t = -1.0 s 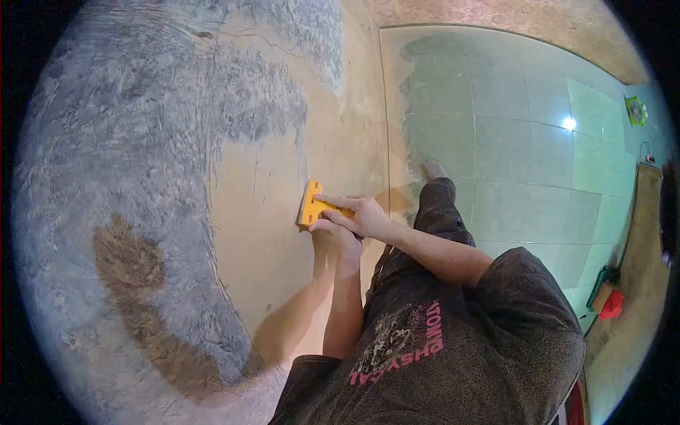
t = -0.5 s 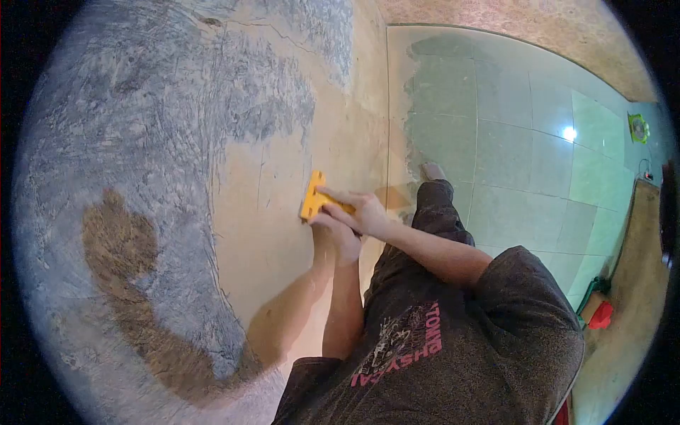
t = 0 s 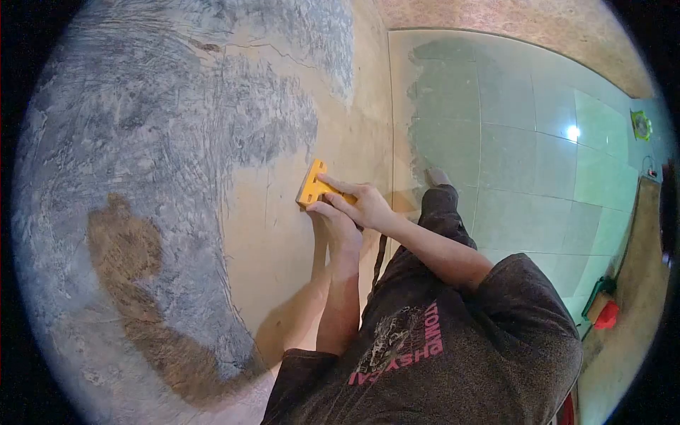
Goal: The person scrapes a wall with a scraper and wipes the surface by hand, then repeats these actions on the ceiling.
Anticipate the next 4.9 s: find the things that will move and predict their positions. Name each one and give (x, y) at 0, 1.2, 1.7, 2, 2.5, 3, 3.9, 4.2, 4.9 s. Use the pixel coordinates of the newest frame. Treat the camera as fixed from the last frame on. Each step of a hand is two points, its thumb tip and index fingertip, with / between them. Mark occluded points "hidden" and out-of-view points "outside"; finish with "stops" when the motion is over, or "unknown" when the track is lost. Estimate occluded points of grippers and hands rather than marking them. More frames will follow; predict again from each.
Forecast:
yellow scraper: (318, 187) (323, 192) (326, 199) (323, 201) (323, 201) (324, 200) (318, 136) (321, 150) (321, 174)
left hand: (307, 205)/(327, 187) (340, 196)/(347, 195) (322, 206)/(341, 195) (315, 218)/(335, 194) (312, 220)/(327, 197) (316, 217)/(334, 190) (302, 149)/(327, 137) (306, 166)/(328, 152) (316, 186)/(325, 174)
right hand: (330, 198)/(323, 175) (337, 201)/(329, 180) (338, 207)/(328, 187) (337, 212)/(329, 191) (336, 212)/(328, 191) (338, 209)/(330, 189) (328, 144)/(324, 124) (332, 161)/(327, 140) (334, 186)/(327, 166)

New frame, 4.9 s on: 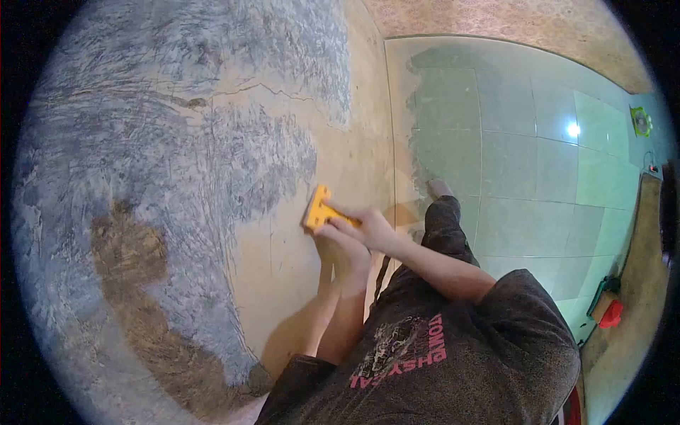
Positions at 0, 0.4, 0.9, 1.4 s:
yellow scraper: (323, 211) (324, 227) (330, 221) (324, 238)
left hand: (318, 225)/(327, 208) (317, 237)/(337, 227) (321, 237)/(328, 219) (319, 258)/(328, 237)
right hand: (336, 224)/(328, 203) (336, 238)/(327, 216) (342, 232)/(333, 211) (340, 252)/(330, 230)

